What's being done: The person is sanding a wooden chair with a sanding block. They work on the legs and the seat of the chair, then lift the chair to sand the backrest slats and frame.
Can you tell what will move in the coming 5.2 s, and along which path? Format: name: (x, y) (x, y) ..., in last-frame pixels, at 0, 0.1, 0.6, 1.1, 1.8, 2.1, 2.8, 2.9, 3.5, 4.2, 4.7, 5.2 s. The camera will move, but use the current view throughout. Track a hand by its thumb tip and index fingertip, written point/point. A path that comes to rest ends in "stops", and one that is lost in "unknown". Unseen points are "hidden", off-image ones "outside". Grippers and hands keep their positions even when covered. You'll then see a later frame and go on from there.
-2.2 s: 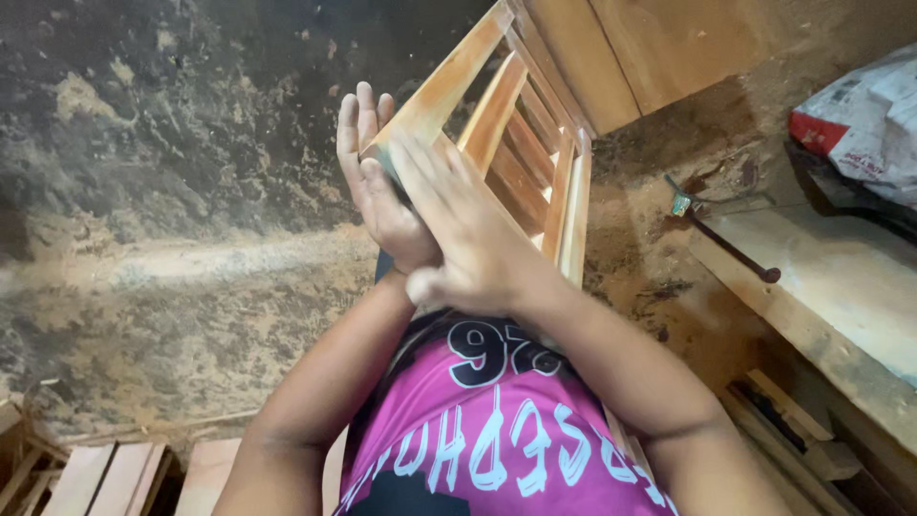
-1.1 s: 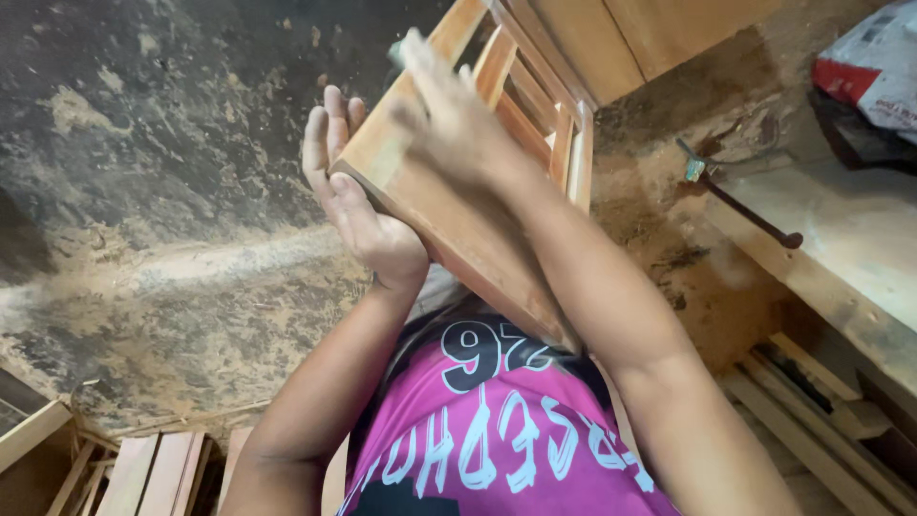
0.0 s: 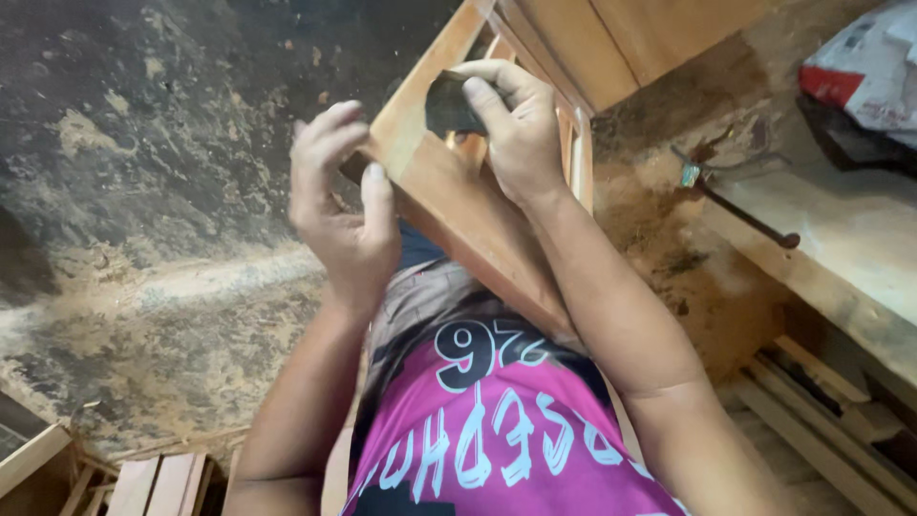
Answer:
wooden chair with slatted backrest: (545, 86) (546, 106) (546, 106) (539, 119) (522, 125) (520, 118) (522, 113) (519, 107) (521, 116) (515, 106) stops
small dark green sanding pad: (453, 105) (430, 122) (448, 161) (457, 203) (442, 150) (447, 149) (470, 104) (443, 130) (470, 93) (443, 128) (453, 125) (467, 94)
left hand: (375, 163)/(367, 125) (416, 164)/(386, 106) (451, 141)/(438, 136) (353, 155)/(359, 121) (348, 171)/(356, 141) (348, 168)/(356, 141) (344, 172)/(351, 139) (344, 171)/(350, 136) (342, 175)/(351, 146) (339, 178)/(346, 149) stops
right hand: (462, 91)/(446, 79) (456, 112)/(438, 95) (480, 151)/(451, 145) (488, 218)/(468, 188) (405, 202)/(447, 129) (421, 204)/(455, 133) (419, 150)/(465, 95) (414, 204)/(450, 132) (426, 125)/(465, 81) (415, 188)/(451, 127) (422, 170)/(459, 114) (428, 112)/(471, 78)

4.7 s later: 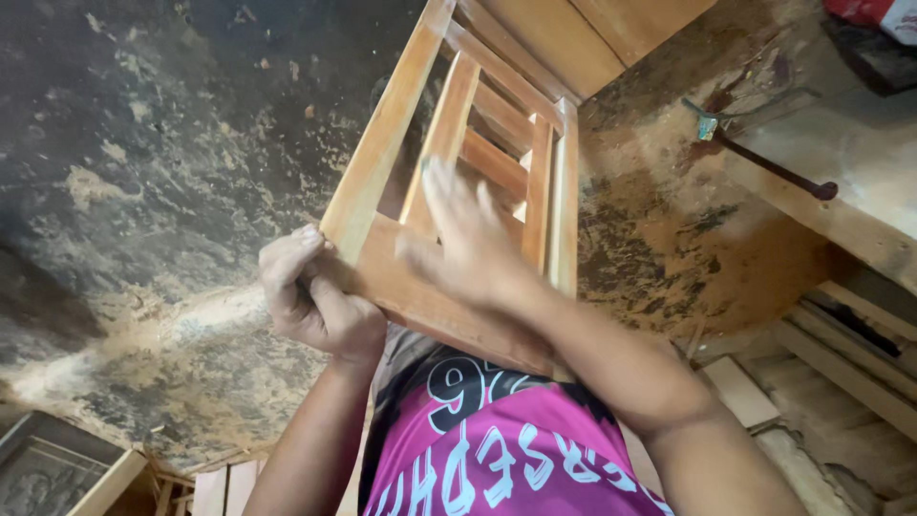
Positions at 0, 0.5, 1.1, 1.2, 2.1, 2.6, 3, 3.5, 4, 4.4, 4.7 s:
wooden chair with slatted backrest: (497, 135) (496, 133) (494, 136) (492, 128) (494, 121) (501, 114) (508, 122) (502, 131) (504, 125) (502, 134) (513, 133)
small dark green sanding pad: (433, 169) (445, 125) hidden hidden (441, 124) (440, 140) (445, 115) (434, 160) (425, 180) (416, 238) (408, 232)
right hand: (406, 226)/(438, 152) (406, 155)/(447, 103) (408, 80)/(459, 52) (407, 116)/(455, 74) (404, 167)/(448, 111) (409, 207)/(447, 131) (405, 166)/(449, 106) (417, 199)/(444, 131) (417, 222)/(436, 142) (427, 290)/(421, 189) (426, 303)/(416, 190)

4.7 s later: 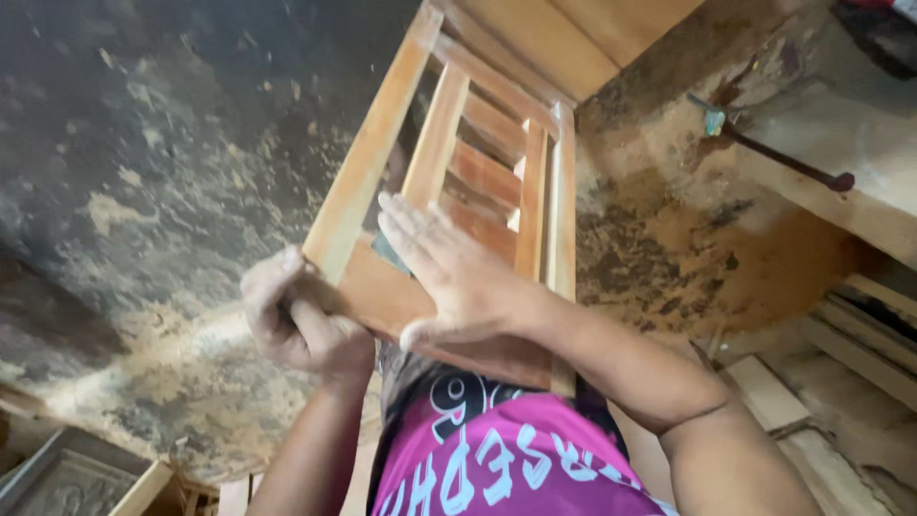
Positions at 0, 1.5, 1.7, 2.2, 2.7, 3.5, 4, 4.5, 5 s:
wooden chair with slatted backrest: (489, 146) (472, 152) (463, 153) (461, 148) (459, 142) (463, 155) (461, 140) (465, 119) (475, 102)
small dark green sanding pad: (393, 249) (327, 251) (323, 253) (298, 292) (322, 190) (333, 186) (371, 96) (397, 44) (382, 91)
left hand: (298, 290)/(299, 272) (297, 287)/(277, 267) (280, 293)/(271, 266) (254, 306)/(213, 259) (257, 309)/(220, 262) (270, 309)/(224, 267) (268, 309)/(233, 266) (274, 302)/(230, 259) (275, 291)/(241, 254)
right hand: (412, 320)/(401, 207) (346, 286)/(320, 252) (344, 304)/(320, 249) (351, 370)/(315, 265) (339, 310)/(323, 203) (352, 273)/(335, 184) (374, 156)/(366, 90) (399, 63)/(392, 51) (405, 110)/(392, 78)

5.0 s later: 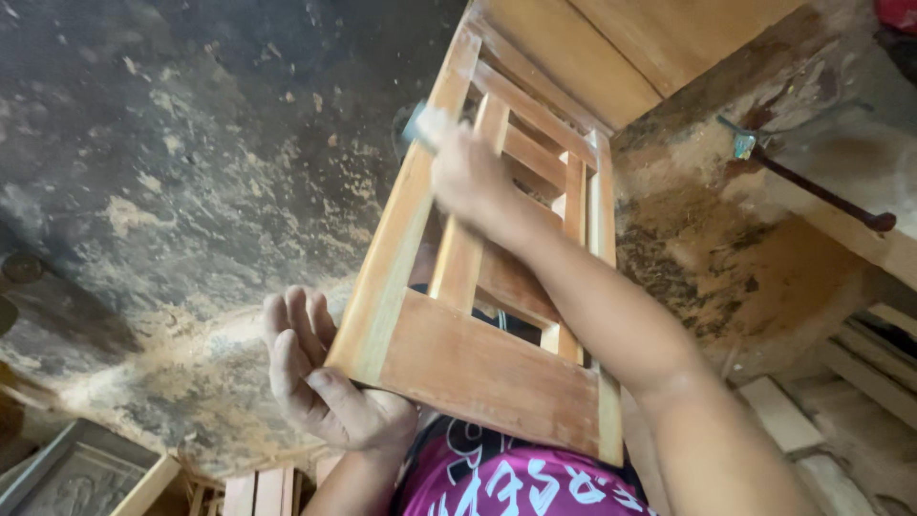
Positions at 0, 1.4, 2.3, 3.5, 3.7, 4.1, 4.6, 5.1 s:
wooden chair with slatted backrest: (533, 172) (571, 189) (556, 265) (532, 255) (528, 248) (531, 292) (538, 293) (543, 285)
small dark green sanding pad: (420, 126) (370, 252) (411, 191) (345, 250) (334, 260) (344, 284) (403, 203) (351, 290)
left hand: (316, 370)/(284, 335) (306, 329)/(270, 288) (292, 333)/(263, 279) (296, 344)/(278, 298) (289, 324)/(268, 273) (291, 331)/(272, 281) (287, 332)/(269, 284) (290, 324)/(272, 275)
right hand: (443, 148)/(429, 112) (359, 324)/(373, 226) (356, 264)/(379, 187) (357, 206)/(396, 142) (349, 326)/(364, 241) (367, 331)/(354, 269) (352, 261)/(400, 189) (335, 366)/(338, 288)

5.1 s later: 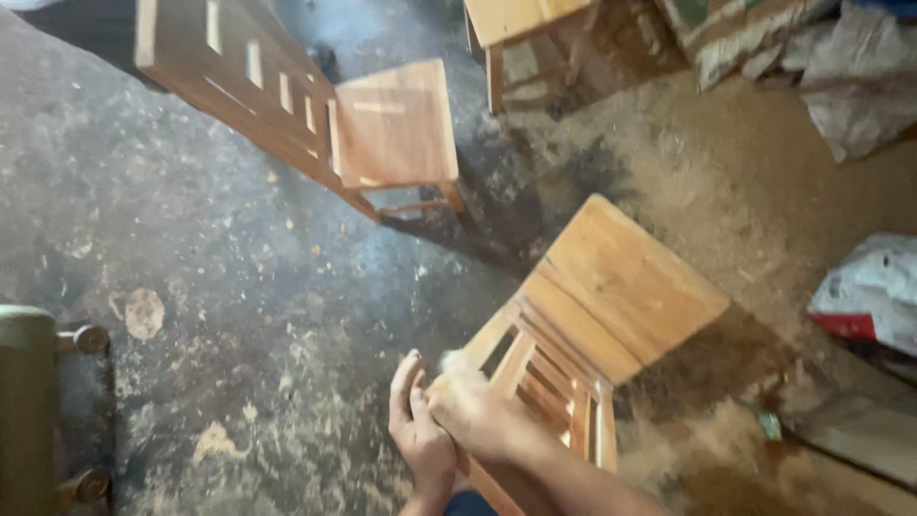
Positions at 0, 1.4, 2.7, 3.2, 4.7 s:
wooden chair with slatted backrest: (552, 376) (564, 355) (545, 337) stops
small dark green sanding pad: (451, 363) (466, 346) (486, 318) (497, 307) (510, 298)
left hand: (412, 387)/(413, 355) (408, 391)/(409, 357) (400, 394)/(399, 366) (397, 397)/(398, 374) (404, 395)/(396, 377)
right hand: (435, 403)/(443, 368) (439, 370)/(467, 338) (460, 324)/(492, 312) (472, 308)/(503, 301) (486, 302)/(511, 298)

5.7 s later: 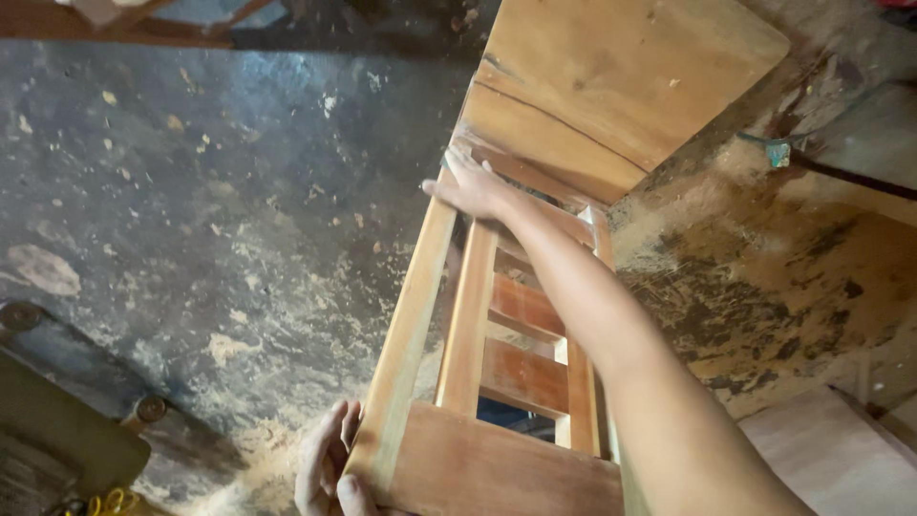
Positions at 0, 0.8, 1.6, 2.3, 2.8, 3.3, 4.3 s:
wooden chair with slatted backrest: (530, 264) (531, 274) (560, 317) (572, 357) (571, 361) (569, 347) (577, 348)
small dark green sanding pad: (450, 159) (451, 165) (400, 411) (547, 401) (596, 431) (572, 422) (521, 377)
left hand: (341, 474)/(325, 424) (344, 478)/(329, 432) (346, 474)/(315, 439) (421, 491)/(352, 468) (469, 482)/(428, 457) (462, 479)/(420, 458) (466, 486)/(426, 460)
right hand: (427, 186)/(454, 146) (414, 191)/(451, 153) outside/(405, 383) (585, 496)/(543, 385) (630, 512)/(579, 409) (594, 501)/(547, 406) (558, 457)/(519, 365)

